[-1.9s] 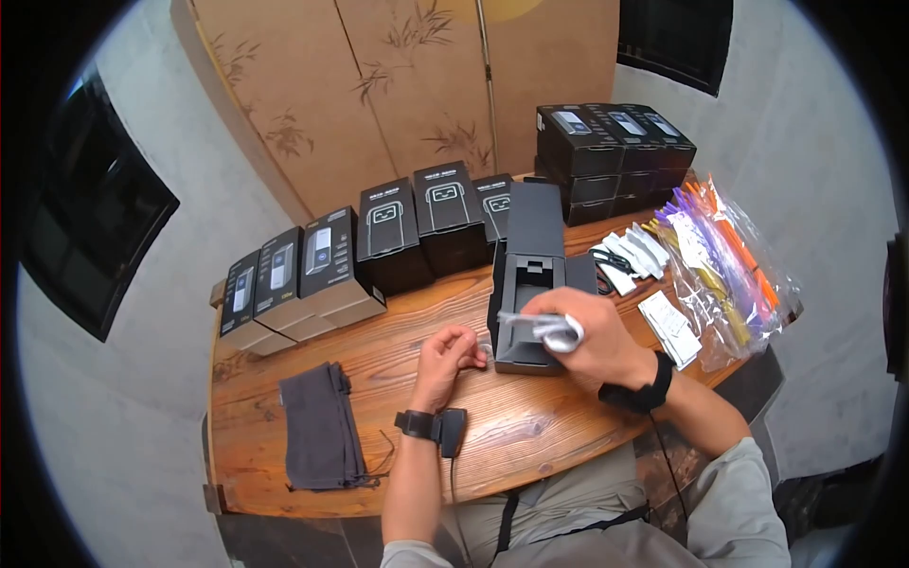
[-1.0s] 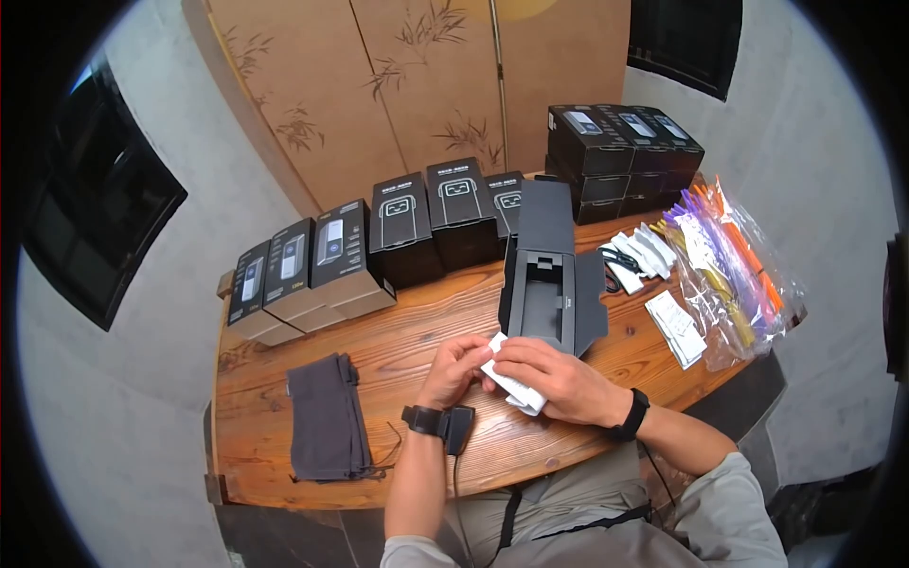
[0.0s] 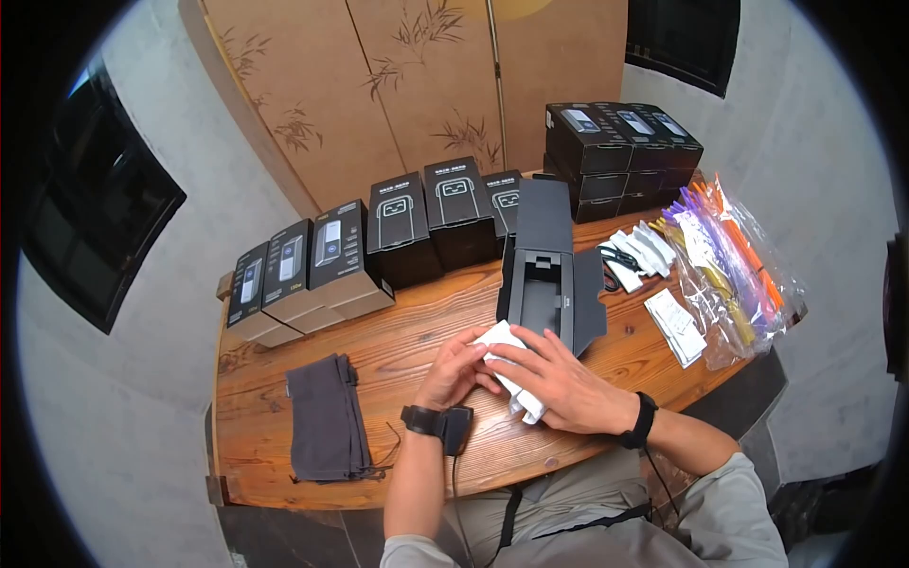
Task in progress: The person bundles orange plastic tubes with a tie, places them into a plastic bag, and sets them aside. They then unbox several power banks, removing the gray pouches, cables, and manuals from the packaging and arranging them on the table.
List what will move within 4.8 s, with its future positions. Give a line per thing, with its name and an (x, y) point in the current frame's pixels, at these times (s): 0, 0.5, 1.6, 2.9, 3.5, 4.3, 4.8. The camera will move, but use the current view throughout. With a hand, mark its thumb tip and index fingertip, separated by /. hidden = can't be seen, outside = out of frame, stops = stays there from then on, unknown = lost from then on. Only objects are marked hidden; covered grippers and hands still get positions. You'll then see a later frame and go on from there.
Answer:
left hand: (482, 344)/(498, 334) (486, 348)/(495, 325) (490, 375)/(500, 373) (504, 386)/(510, 376) (504, 376)/(508, 374) (497, 368)/(504, 364) (494, 359)/(501, 353)
right hand: (544, 402)/(496, 361) (547, 414)/(489, 389) (556, 375)/(533, 336) (540, 383)/(523, 324) (532, 393)/(505, 337) (530, 383)/(524, 360) (540, 361)/(537, 356)

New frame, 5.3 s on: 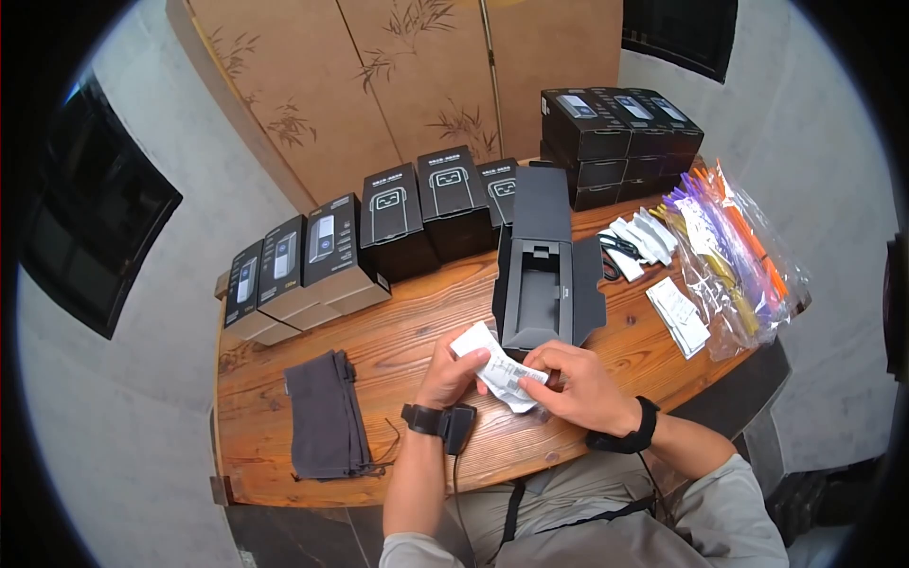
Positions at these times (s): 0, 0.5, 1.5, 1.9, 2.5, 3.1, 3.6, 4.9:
white folded paper manuals: (500, 369) (507, 365) (509, 365) (510, 368) (626, 298) (681, 297) (685, 303) (675, 307)
left hand: (485, 352)/(493, 339) (502, 366)/(501, 349) (503, 364)/(505, 353) (504, 370)/(505, 354) (498, 373)/(499, 357) (500, 370)/(501, 357) (499, 371)/(502, 356) (494, 363)/(502, 356)
right hand: (527, 382)/(531, 374) (529, 378)/(536, 369) (533, 378)/(534, 352) (538, 380)/(534, 358) (652, 321)/(651, 301) (698, 298)/(701, 288) (699, 307)/(698, 297) (676, 325)/(690, 312)

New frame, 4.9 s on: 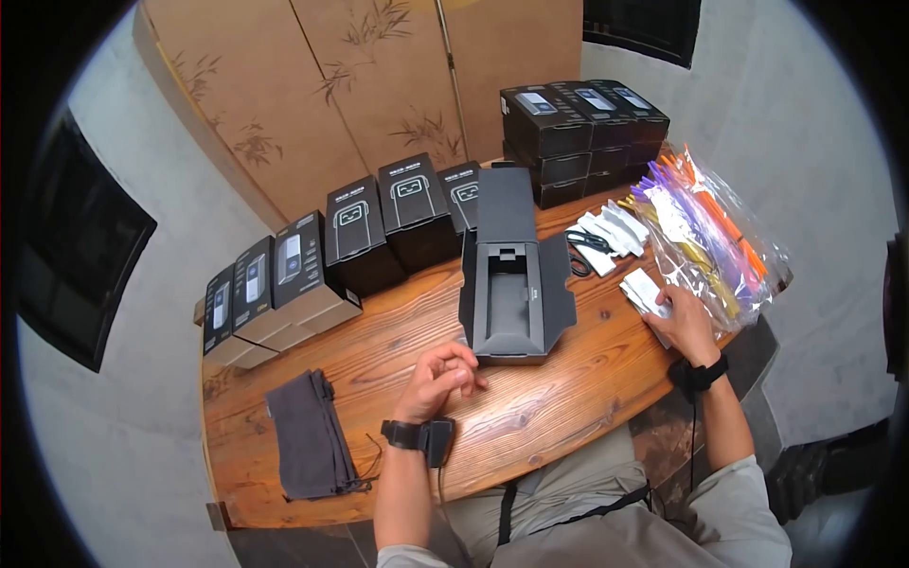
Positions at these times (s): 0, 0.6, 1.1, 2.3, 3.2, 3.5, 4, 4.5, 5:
black power bank box: (508, 300) (509, 299) (515, 345) (515, 373) (522, 400) (523, 400) (522, 402) (512, 416) (511, 417)
left hand: (464, 372)/(473, 364) (448, 346)/(452, 344) (455, 346)/(457, 341) (466, 354)/(462, 321) (477, 367)/(466, 316) (483, 371)/(463, 311) (484, 370)/(453, 307) (487, 377)/(476, 323) (484, 373)/(483, 344)
right hand: (652, 316)/(666, 302) (567, 323)/(574, 323) (570, 378)/(587, 377) (553, 356)/(544, 305) (556, 393)/(551, 338) (545, 406)/(533, 355) (538, 388)/(541, 319) (542, 386)/(554, 301) (544, 386)/(538, 341)

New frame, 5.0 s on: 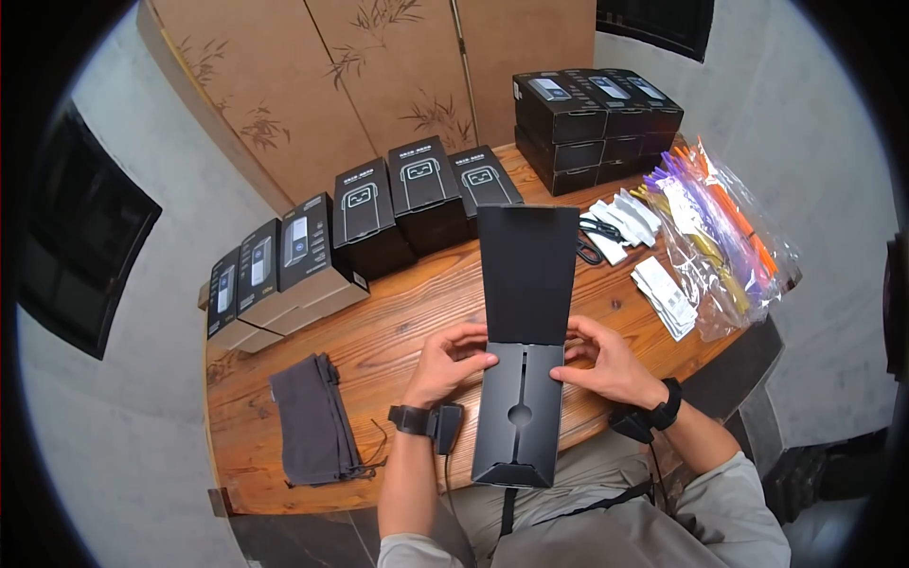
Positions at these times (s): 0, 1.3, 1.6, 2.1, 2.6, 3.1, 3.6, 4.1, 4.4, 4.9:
black power bank box: (520, 405) (509, 386) (509, 385) (501, 381) (500, 363) (504, 342) (506, 336) stops
left hand: (494, 360)/(493, 329) (467, 330)/(464, 323) (466, 331)/(465, 322) (457, 325)/(456, 318) (442, 318)/(440, 309) (455, 327)/(455, 303) (462, 337)/(465, 298) (460, 339)/(465, 296) (464, 343)/(467, 295) (478, 354)/(468, 291)
right hand: (555, 374)/(549, 328) (553, 412)/(541, 330) (559, 442)/(535, 348) (551, 438)/(534, 346) (551, 420)/(534, 354) (555, 392)/(550, 337) (558, 385)/(552, 332) (557, 385)/(553, 333) (557, 387)/(551, 334) (560, 377)/(555, 332)

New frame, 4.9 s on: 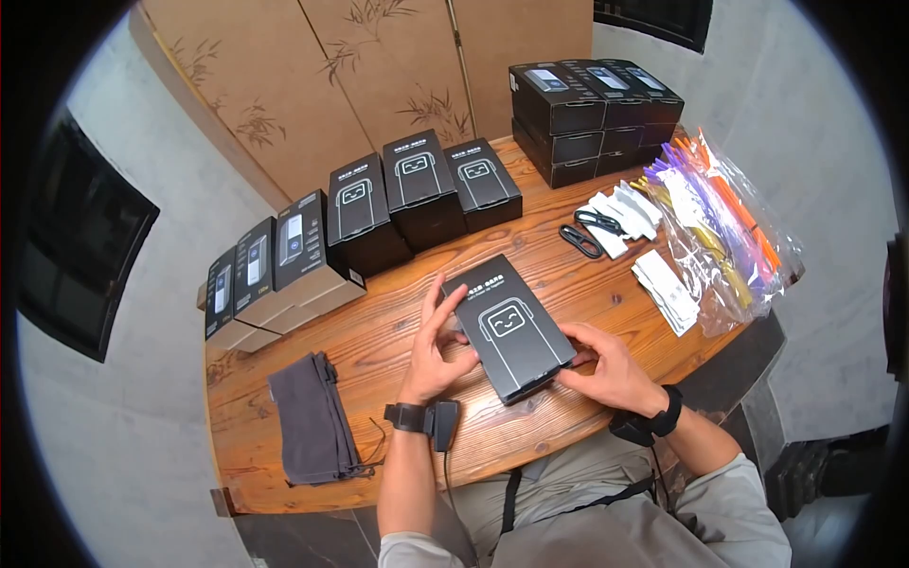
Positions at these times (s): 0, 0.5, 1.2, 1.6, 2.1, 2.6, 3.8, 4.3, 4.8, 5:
left hand: (475, 352)/(465, 288) (484, 367)/(463, 285) (489, 367)/(461, 282) (488, 366)/(461, 283) (491, 372)/(467, 287) (491, 376)/(472, 290) unknown
right hand: (559, 375)/(554, 328) (561, 375)/(554, 326) (555, 381)/(553, 326) (556, 384)/(550, 327) (554, 386)/(555, 316) stops

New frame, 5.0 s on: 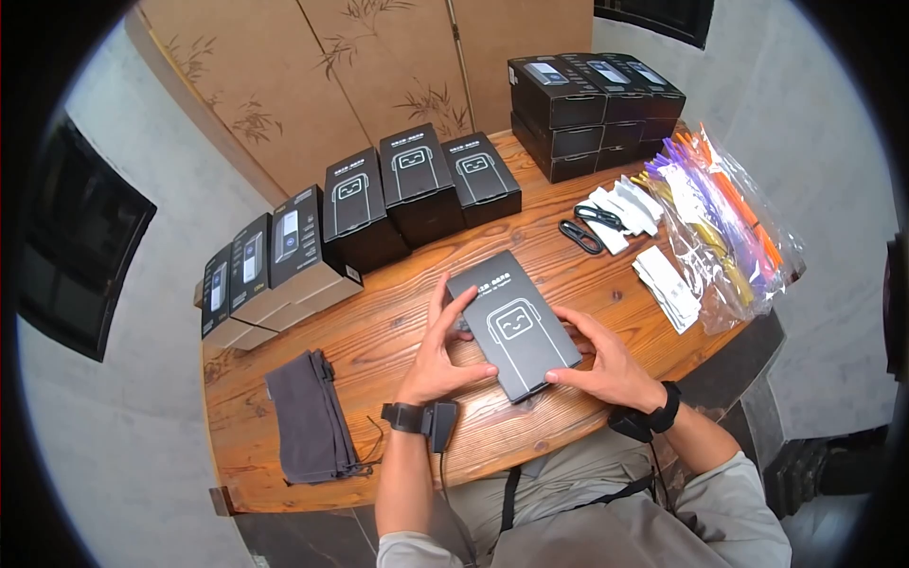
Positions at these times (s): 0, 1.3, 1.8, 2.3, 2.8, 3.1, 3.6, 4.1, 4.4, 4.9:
black power bank box: (514, 325) (511, 332) (510, 336) (526, 319) (517, 187) (495, 167) (476, 156) stops
left hand: (496, 376)/(474, 289) (483, 341)/(445, 278) (482, 344)/(443, 278) (450, 314)/(444, 286) (465, 316)/(463, 304) (466, 315)/(464, 304) (467, 314)/(465, 304) (462, 311)/(463, 302) (450, 308)/(453, 299) (444, 306)/(446, 298)
right hand: (551, 378)/(554, 309) (550, 381)/(549, 313) (550, 387)/(553, 317) (581, 319)/(572, 280) (560, 178)/(544, 182) (534, 153)/(522, 161) (503, 148)/(496, 155) (531, 214)/(516, 221) (517, 255)/(506, 261) (518, 264)/(507, 264)

